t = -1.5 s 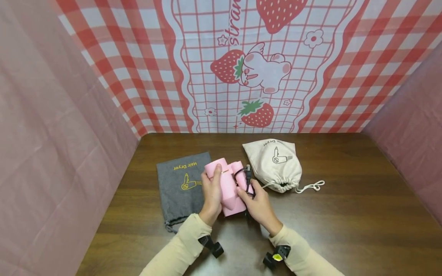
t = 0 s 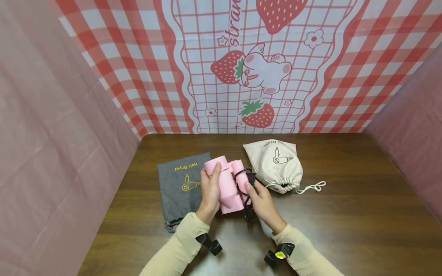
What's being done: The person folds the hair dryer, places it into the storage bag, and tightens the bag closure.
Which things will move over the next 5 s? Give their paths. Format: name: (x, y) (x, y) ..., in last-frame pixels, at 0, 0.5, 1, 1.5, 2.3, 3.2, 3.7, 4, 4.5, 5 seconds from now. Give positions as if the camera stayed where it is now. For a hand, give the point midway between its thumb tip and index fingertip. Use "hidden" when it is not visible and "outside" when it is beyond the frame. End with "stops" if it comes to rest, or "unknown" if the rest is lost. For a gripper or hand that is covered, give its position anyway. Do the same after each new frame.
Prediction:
pink hair dryer with black cord: (229, 185) (229, 186) (230, 188) (227, 187) (234, 188) (240, 186) stops
left hand: (220, 163) (219, 164) (220, 167) (217, 166) (224, 170) (221, 179) (215, 192) (213, 196) (214, 198) (219, 205)
right hand: (248, 181) (250, 180) (252, 183) (246, 183) (251, 183) (259, 180) stops

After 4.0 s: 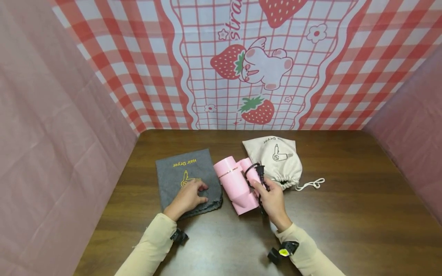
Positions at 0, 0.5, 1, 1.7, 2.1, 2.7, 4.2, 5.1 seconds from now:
gray drawstring storage bag: (188, 184) (188, 184) (188, 184) (188, 182) (188, 180) (187, 182) (193, 177) (196, 179)
left hand: (212, 193) (214, 195) (218, 202) (210, 200) (211, 192) (205, 201) (214, 170) (220, 169)

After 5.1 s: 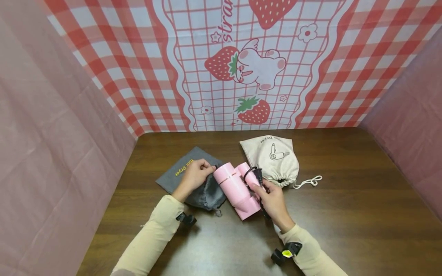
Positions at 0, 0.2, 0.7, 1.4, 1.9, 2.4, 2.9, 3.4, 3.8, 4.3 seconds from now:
pink hair dryer with black cord: (238, 189) (238, 191) (237, 193) (235, 194) stops
gray drawstring storage bag: (192, 179) (193, 180) (194, 178) (201, 179) (200, 180) (206, 179) (205, 179) (210, 173) stops
left hand: (217, 169) (219, 168) (221, 166) (228, 167) (226, 164) (232, 169) (232, 169) (234, 176) (228, 185) (225, 184)
right hand: (256, 184) (255, 186) (253, 187) (250, 187) (247, 188) (244, 187) (243, 189) (242, 185) (247, 185) (247, 192)

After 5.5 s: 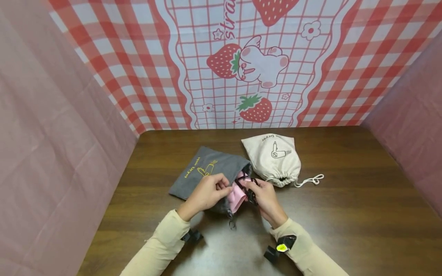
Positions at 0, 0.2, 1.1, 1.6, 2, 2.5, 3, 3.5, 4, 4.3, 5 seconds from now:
pink hair dryer with black cord: (236, 192) (236, 194) (234, 199) (232, 201) (231, 200) (230, 199) (228, 197) (229, 196) (231, 195) (232, 194) (227, 196)
gray drawstring storage bag: (210, 176) (209, 176) (222, 172) (219, 173) (217, 174) (215, 173) (215, 175) (214, 174) (212, 175) (214, 173) (216, 173)
left hand: (233, 188) (238, 190) (250, 183) (237, 188) (238, 191) (233, 188) (233, 188) (235, 193) (235, 194) (229, 193) (222, 197)
right hand: (246, 182) (245, 182) (245, 185) (242, 185) (240, 183) (237, 190) (248, 190) (247, 183) (241, 185) (247, 178) (258, 178)

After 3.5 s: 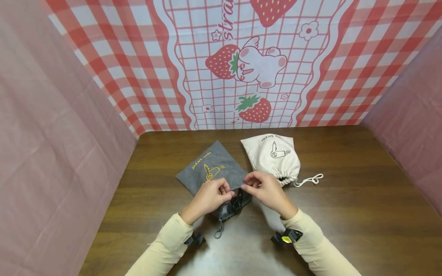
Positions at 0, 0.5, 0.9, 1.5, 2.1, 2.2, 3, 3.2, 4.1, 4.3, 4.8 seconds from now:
pink hair dryer with black cord: (229, 196) (230, 195) (231, 194) (227, 197) (223, 200) (222, 200) (223, 200) (222, 199) (223, 185) (225, 189) (231, 218)
gray drawstring storage bag: (213, 175) (212, 175) (213, 173) (215, 174) (217, 174) (217, 174) (225, 196) (224, 196) (225, 196) (226, 199) (230, 210)
left hand: (235, 193) (235, 194) (228, 193) (221, 197) (215, 200) (214, 199) (197, 184) (198, 184) (204, 186) (204, 193) (208, 224)
right hand: (247, 184) (241, 186) (246, 178) (257, 178) (258, 180) (257, 180) (261, 176) (261, 176) (265, 170) (267, 180) (271, 208)

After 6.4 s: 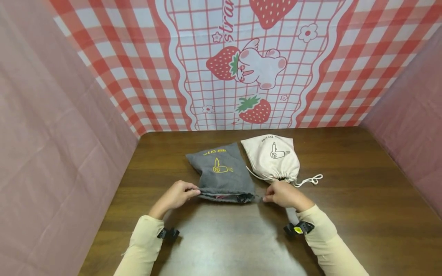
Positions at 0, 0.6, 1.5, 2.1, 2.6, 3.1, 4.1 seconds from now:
left hand: (205, 191) (198, 194) (189, 205) (178, 197) (182, 184) (180, 186) (162, 178)
right hand: (270, 200) (273, 202) (281, 187) (290, 184) (285, 183) (285, 186) (304, 179)

